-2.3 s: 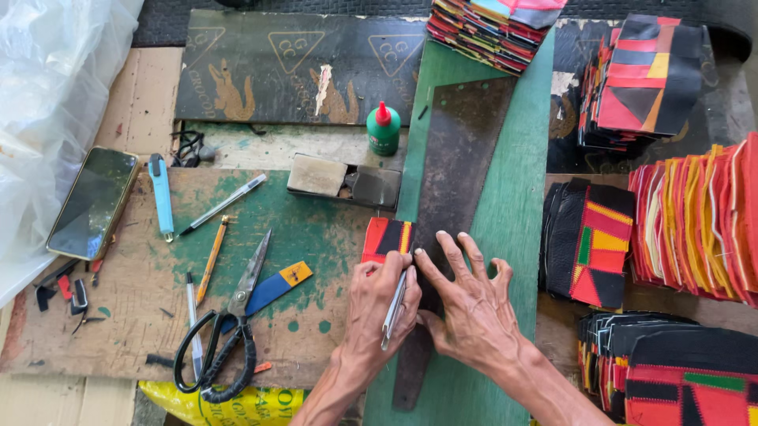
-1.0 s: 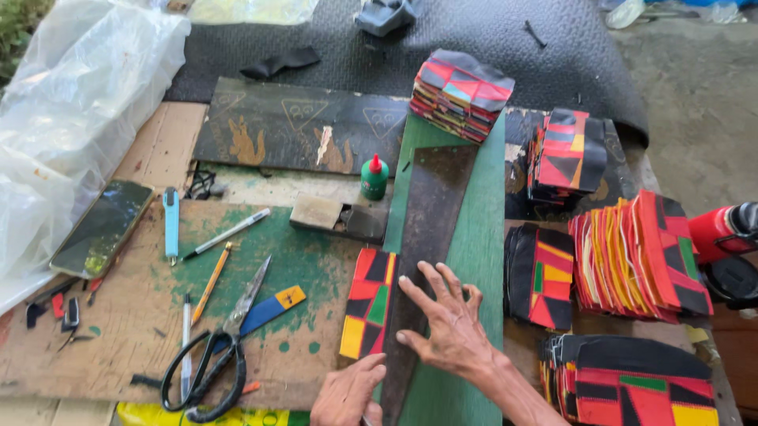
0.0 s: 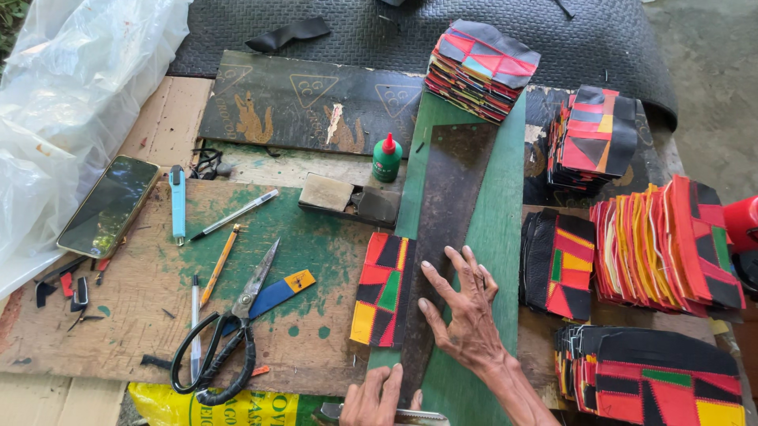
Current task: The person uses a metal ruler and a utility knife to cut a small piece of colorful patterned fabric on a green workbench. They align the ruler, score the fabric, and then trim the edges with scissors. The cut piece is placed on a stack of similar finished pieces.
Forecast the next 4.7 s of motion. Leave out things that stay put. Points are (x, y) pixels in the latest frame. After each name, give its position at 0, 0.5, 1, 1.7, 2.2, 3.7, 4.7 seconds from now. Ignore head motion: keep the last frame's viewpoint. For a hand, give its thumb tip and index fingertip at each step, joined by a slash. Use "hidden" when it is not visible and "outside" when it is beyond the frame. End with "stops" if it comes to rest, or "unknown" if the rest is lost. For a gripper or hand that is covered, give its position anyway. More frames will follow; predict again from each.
silver metal utility knife: (400, 417) (398, 419) (397, 419) (399, 422) (398, 424) (396, 421) (359, 396)
left hand: (413, 396)/(395, 366) (416, 396)/(396, 367) (415, 397)/(397, 368) (416, 398)/(396, 369) (416, 396)/(399, 371) (417, 397)/(400, 370) (367, 370)/(372, 356)
right hand: (423, 305)/(423, 267) (426, 304)/(424, 265) (425, 303)/(423, 264) (417, 309)/(422, 262) (418, 309)/(423, 263) (416, 326)/(420, 257) (418, 329)/(420, 261)

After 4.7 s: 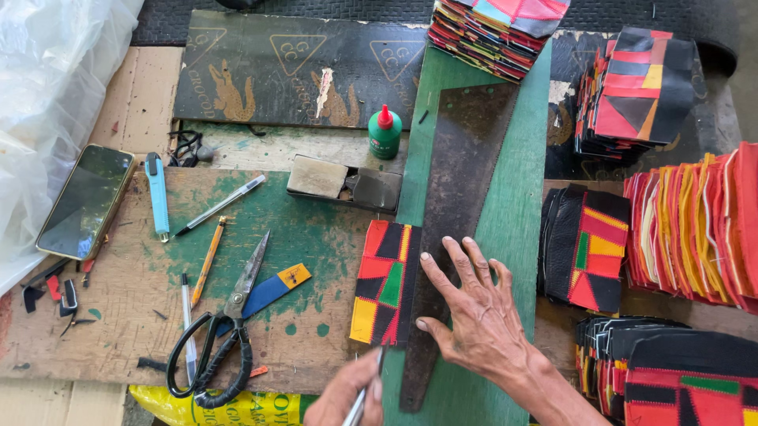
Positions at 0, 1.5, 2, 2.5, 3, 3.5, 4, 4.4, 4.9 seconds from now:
silver metal utility knife: (360, 401) (398, 311) (391, 384) (387, 393) (362, 338) (383, 312) (393, 308) (393, 360) (387, 393)
colorful patchwork fabric piece: (385, 283) (385, 263) (387, 283) (385, 284) (382, 267) (381, 262) (382, 262) (385, 283) (385, 284)
left hand: (368, 372)/(373, 357) (418, 280)/(411, 266) (407, 350)/(404, 327) (402, 367)/(400, 349) (390, 302)/(392, 282) (405, 276)/(404, 260) (413, 277)/(408, 267) (410, 322)/(406, 301) (403, 363)/(401, 340)

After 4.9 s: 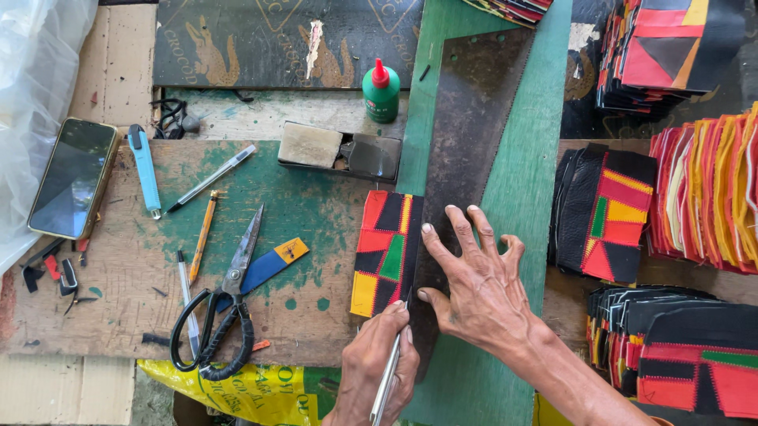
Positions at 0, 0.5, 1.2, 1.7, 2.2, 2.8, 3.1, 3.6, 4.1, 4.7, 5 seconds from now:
silver metal utility knife: (390, 364) (362, 341) (386, 286) (403, 286) (401, 299) (394, 295) (396, 291) (400, 268) (405, 292) (399, 329) (395, 363)
colorful patchwork fabric piece: (386, 254) (384, 247) (380, 232) (383, 230) (383, 234) (383, 231) (383, 232) (390, 218) (384, 233) (387, 248) (387, 251)
left hand: (406, 335)/(404, 312) (388, 301)/(389, 274) (406, 256)/(402, 234) (421, 257)/(416, 239) (417, 261)/(413, 241) (412, 259)/(407, 238) (415, 256)/(410, 232) (423, 246)/(416, 239) (422, 252)/(416, 233) (417, 291)/(413, 267) (409, 327)/(407, 305)

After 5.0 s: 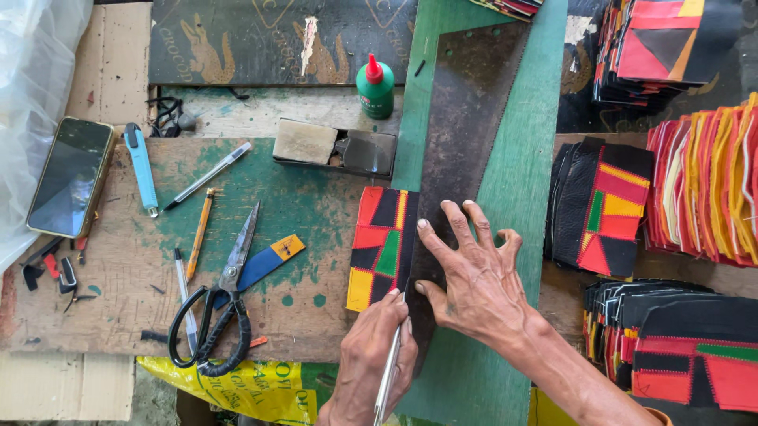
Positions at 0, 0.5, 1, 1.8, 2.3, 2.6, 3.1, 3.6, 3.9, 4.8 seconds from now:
silver metal utility knife: (390, 362) (391, 362) (374, 376) (308, 372) (302, 371) (321, 373) (371, 333) (378, 335) (382, 334) (395, 333)
colorful patchwork fabric piece: (383, 250) (384, 249) (383, 255) (382, 256) (420, 302) (421, 305) (421, 298) stops
dark saw blade used as a ruler: (454, 166) (456, 166) (453, 175) (479, 186) stops
left hand: (404, 325)/(402, 304) (405, 329)/(403, 311) (393, 344)/(390, 322) (319, 349)/(313, 328) (314, 341)/(309, 317) (335, 343)/(334, 320) (386, 299)/(382, 279) (396, 299)/(391, 281) (399, 300)/(395, 283) (403, 294)/(400, 276)
right hand: (425, 290)/(420, 221) (425, 290)/(421, 222) (431, 243)/(422, 199) (391, 245)/(397, 179) (464, 344)/(472, 333) (420, 283)/(431, 235) (437, 259)/(440, 237) (440, 258)/(428, 242) (438, 257)/(428, 242) (444, 258)/(414, 237)

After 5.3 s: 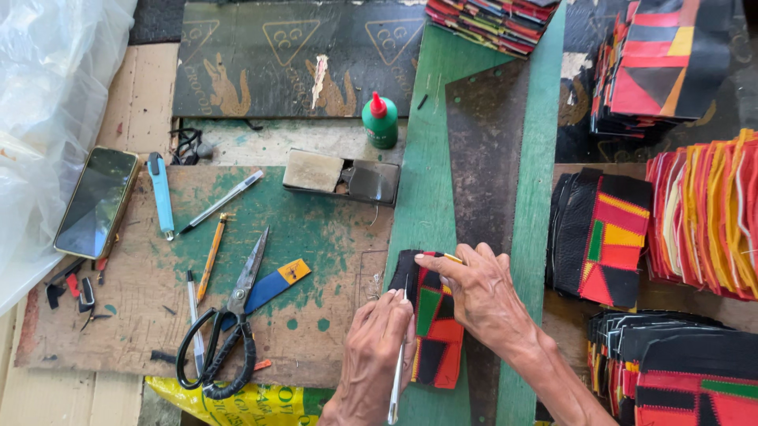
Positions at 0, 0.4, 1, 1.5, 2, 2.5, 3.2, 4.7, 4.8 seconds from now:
silver metal utility knife: (399, 357) (392, 366) (385, 351) (391, 353) (399, 348) (395, 326) (368, 360) (398, 351) (403, 353)
left hand: (411, 317)/(408, 301) (403, 335)/(400, 314) (401, 318)/(395, 299) (403, 318)/(398, 297) (409, 311)/(406, 295) (407, 306)/(404, 297) (395, 321)/(393, 302) (409, 321)/(408, 300) (411, 321)/(410, 299)

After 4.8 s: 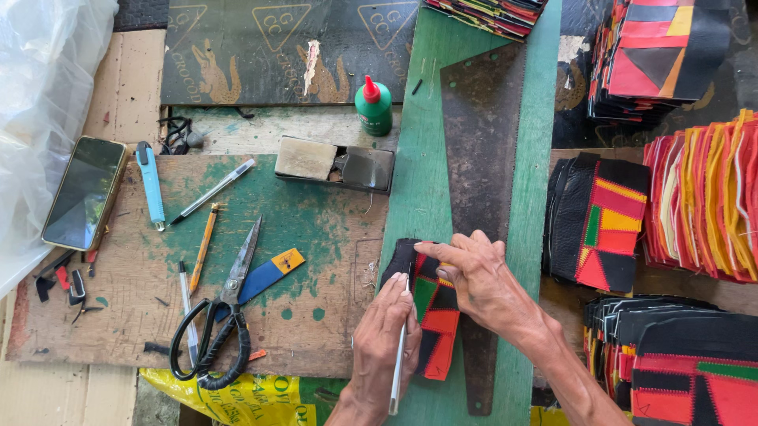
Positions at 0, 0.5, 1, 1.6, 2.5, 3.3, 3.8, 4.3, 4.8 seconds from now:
silver metal utility knife: (400, 346) (406, 346) (395, 351) (390, 344) (405, 338) (408, 331) (406, 338) (353, 384) (319, 295)
colorful patchwork fabric piece: (426, 310) (429, 308) (427, 309) (427, 311) (431, 308) (435, 305) (432, 310) (427, 314) (738, 359)
left hand: (408, 313)/(407, 292) (413, 314)/(412, 292) (410, 319)/(407, 298) (407, 309)/(404, 292) (414, 305)/(413, 290) (422, 319)/(419, 310) (417, 302)/(414, 284) (368, 344)/(356, 336) (325, 292)/(323, 283)
right hand: (444, 271)/(418, 248) (444, 273)/(419, 248) (445, 274)/(420, 251) (447, 273)/(420, 250) (445, 272)/(420, 248) (449, 271)/(423, 248) (448, 271)/(423, 248) (447, 275)/(428, 240) outside

